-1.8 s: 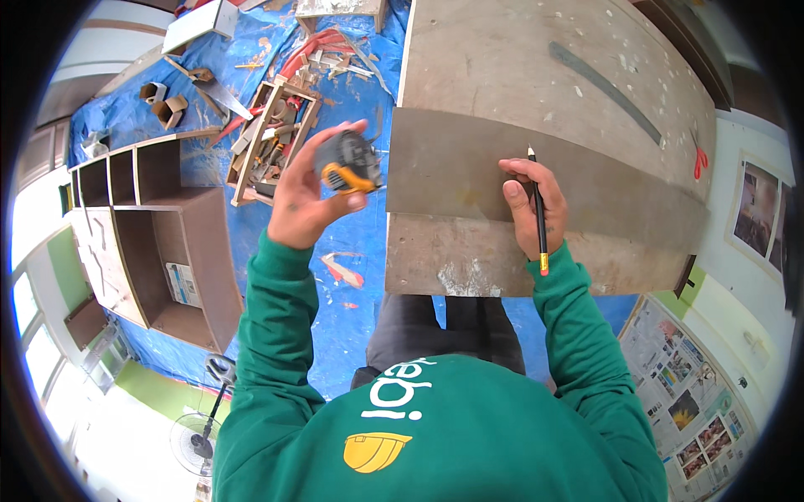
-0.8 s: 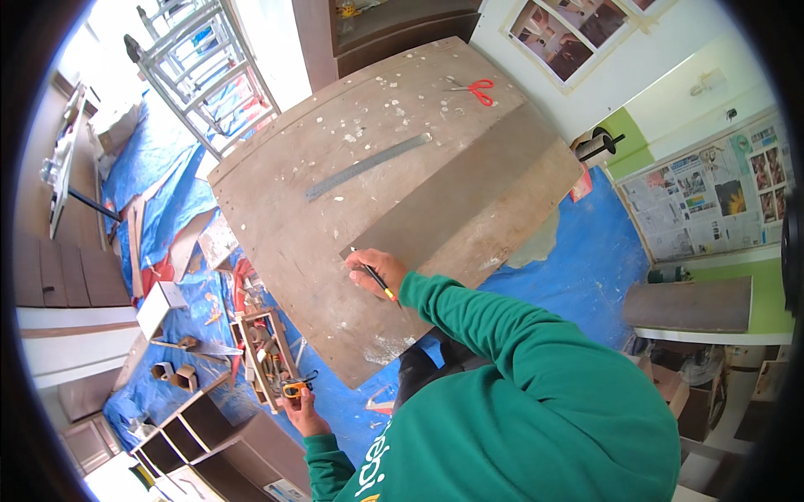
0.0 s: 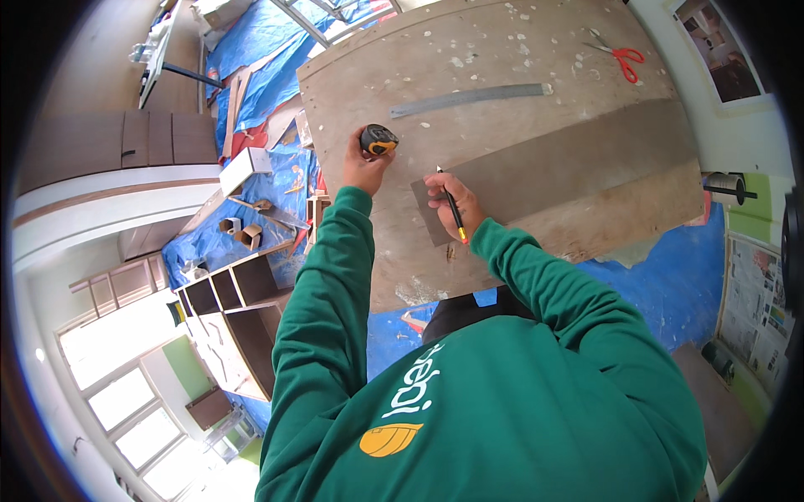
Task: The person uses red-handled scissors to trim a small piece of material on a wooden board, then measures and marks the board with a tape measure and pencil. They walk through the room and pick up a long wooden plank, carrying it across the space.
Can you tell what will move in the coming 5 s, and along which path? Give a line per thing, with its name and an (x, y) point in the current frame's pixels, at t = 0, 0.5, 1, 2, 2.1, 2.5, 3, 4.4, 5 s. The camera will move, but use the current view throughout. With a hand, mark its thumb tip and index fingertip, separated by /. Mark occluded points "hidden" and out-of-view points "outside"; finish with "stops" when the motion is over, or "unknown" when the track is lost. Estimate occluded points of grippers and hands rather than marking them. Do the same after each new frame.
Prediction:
black pencil with yellow end: (452, 207) (453, 204) (600, 166) (638, 199) (634, 203) (622, 194) (672, 175) (653, 195) (656, 218)
long gray-brown laminate strip: (572, 166) (570, 159) (560, 169) (559, 157) (559, 157) (559, 157) (560, 160) (562, 136) (530, 173)
left hand: (392, 152)/(372, 131) (402, 180)/(387, 155) (422, 198)/(420, 181) (479, 282)/(473, 268) (489, 307)/(493, 296) (481, 308)/(494, 299) (526, 244)/(531, 252) (533, 200)/(546, 196) (460, 236)/(474, 246)
right hand: (444, 206)/(428, 186) (443, 208)/(426, 187) (572, 153)/(565, 140) (621, 179)/(619, 188) (615, 183)/(616, 193) (602, 175)/(598, 176) (672, 167)/(671, 171) (644, 177)/(643, 191) (656, 191)/(660, 183)

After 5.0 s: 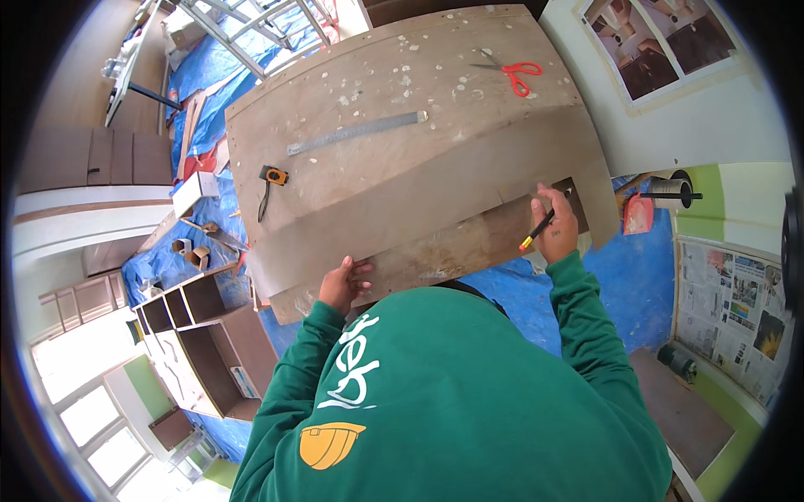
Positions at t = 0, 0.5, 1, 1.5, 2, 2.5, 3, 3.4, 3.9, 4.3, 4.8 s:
black pencil with yellow end: (538, 230) (530, 211) (535, 205) (548, 194) (534, 193) (539, 212) (543, 224) (549, 237) (526, 256) (515, 265) hidden
long gray-brown laminate strip: (427, 195) (423, 192) (415, 195) (414, 194) (449, 183) (467, 172) (484, 169) (482, 168) (458, 175) stops
left hand: (345, 257)/(362, 265) (346, 250)/(358, 264) (385, 265)/(380, 248) (388, 269)/(379, 245) (381, 267)/(374, 241) (393, 260)/(391, 232) (417, 258)/(420, 226) (431, 251)/(434, 221) (362, 307)/(368, 307) (352, 351)/(349, 350) (365, 365)/(362, 361)
right hand: (536, 202)/(542, 193) (528, 205)/(532, 183) (529, 201)/(534, 183) (540, 185)/(546, 171) (538, 182)/(545, 171) (538, 202)/(545, 193) (542, 214)/(550, 202) (553, 225)/(561, 214) (563, 282)/(566, 282) (510, 288)/(514, 295) (508, 292)/(515, 286)

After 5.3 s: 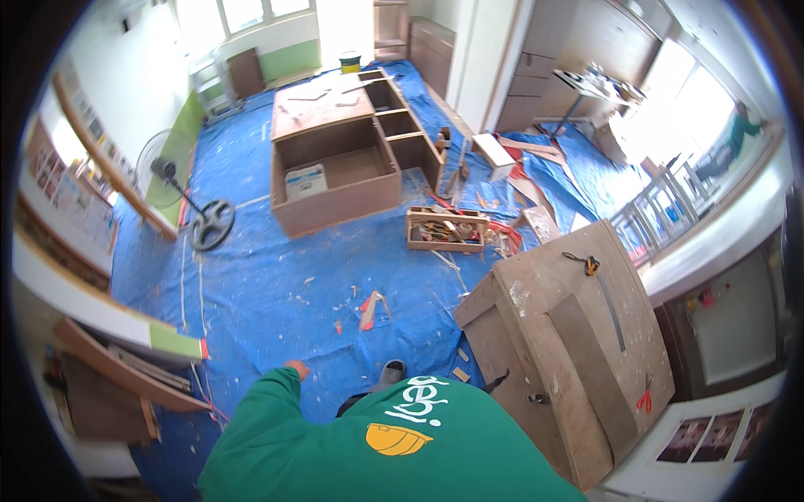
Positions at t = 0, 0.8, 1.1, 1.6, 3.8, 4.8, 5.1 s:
left hand: (308, 373)/(304, 371) (319, 465)/(321, 472) (306, 488)/(312, 494) (264, 455)/(270, 461) (180, 332)/(186, 342) (136, 303)/(142, 310) (130, 296)/(135, 303)
right hand: (493, 434)/(493, 433) (476, 411)/(476, 409) (438, 389)/(438, 386) (331, 364)/(334, 360) (139, 240)/(143, 236) (122, 232)/(127, 232) (113, 224)/(117, 222)

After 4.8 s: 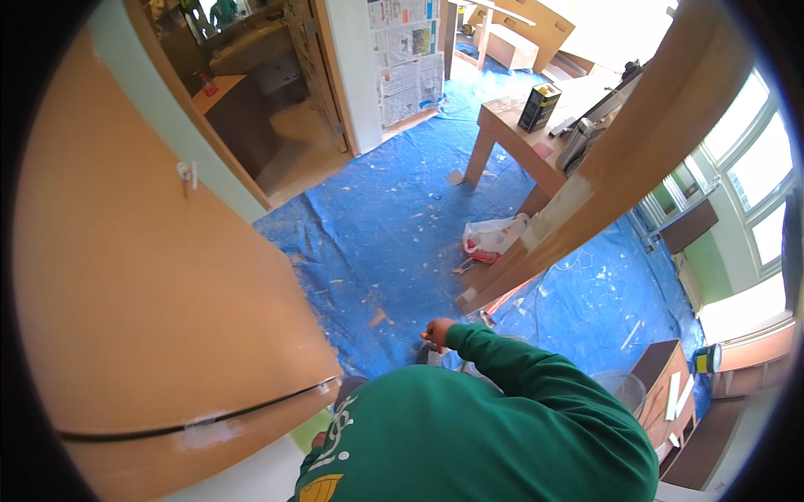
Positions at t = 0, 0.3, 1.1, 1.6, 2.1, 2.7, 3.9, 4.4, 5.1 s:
black pencil with yellow end: hidden hidden (466, 250) (479, 155) (466, 155) hidden hidden (555, 45) (541, 38)
long wooden plank: (500, 11) (500, 11) (500, 11) (500, 11) (500, 11) (500, 11) (500, 11) (500, 11) (484, 17)
left hand: (331, 425)/(329, 428) (332, 385)/(329, 389) (342, 180)/(340, 184) (339, 183)/(334, 190) (356, 121)/(352, 128) (407, 102)/(403, 107) (483, 53)/(478, 56) (461, 61)/(456, 63) (477, 21)/(480, 28)
right hand: (422, 338)/(429, 341) (426, 278)/(436, 289) (462, 247)/(470, 255) (472, 153)/(475, 158) (460, 153)/(465, 160) (453, 99)/(457, 104) (531, 72)/(531, 75) (551, 41)/(549, 46) (541, 37)/(539, 39)

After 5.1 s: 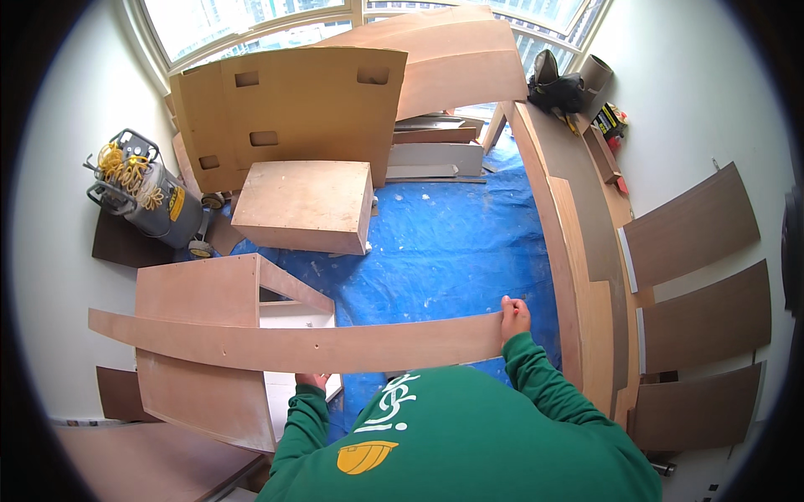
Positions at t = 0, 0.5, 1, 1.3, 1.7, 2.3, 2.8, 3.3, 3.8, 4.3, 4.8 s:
black pencil with yellow end: (509, 305) (499, 304) (509, 315) (542, 316) hidden hidden hidden hidden outside (682, 471) (646, 501)
long wooden plank: (308, 350) (296, 347) (252, 350) (253, 337) (267, 218) (534, 211) (541, 307) (569, 342) (592, 322) (640, 386) (650, 478)
left hand: (297, 353)/(311, 347) (281, 345)/(294, 330) (291, 330)/(309, 313) (321, 320)/(344, 303) (351, 264)/(380, 250) (560, 284)/(571, 268) (547, 337)/(542, 335) (541, 329)/(539, 335) (544, 301)/(544, 309) (534, 312)/(522, 301) (553, 380)/(565, 366)
right hand: (504, 297)/(503, 306) (494, 292)/(499, 296) (505, 309)/(509, 314) (539, 310)/(542, 317) (550, 343)/(551, 346) (548, 407)/(547, 407) (566, 490)/(562, 494) outside (669, 489)/(667, 476) (694, 467)/(697, 445) (659, 491)/(667, 459)

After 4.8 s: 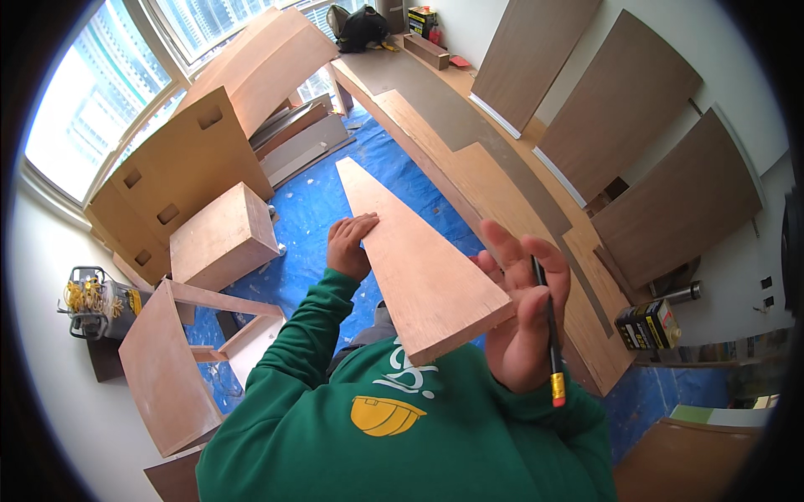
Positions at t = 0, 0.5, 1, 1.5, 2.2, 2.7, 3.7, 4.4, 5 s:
black pencil with yellow end: (549, 329) hidden hidden hidden hidden (538, 349) (505, 320) (503, 379) (501, 393)
long wooden plank: (408, 257) (358, 246) (345, 225) (402, 126) (410, 207) (407, 251) (442, 229) (364, 210) (323, 177)
left hand: (377, 241)/(374, 220) (348, 225)/(351, 206) (341, 211)/(332, 185) (365, 164)/(354, 144) (362, 200)/(363, 185) (379, 233)/(391, 218) (411, 275)/(403, 227) (360, 209)/(361, 194) (334, 168)/(326, 154)
right hand: (548, 295)/(536, 235) (504, 386)/(507, 389) (505, 394)/(506, 396) (512, 388)/(515, 388) (508, 385)/(509, 389) (513, 339)/(507, 312) (470, 310)/(514, 244) (489, 379)/(502, 376) (490, 388)/(499, 390)

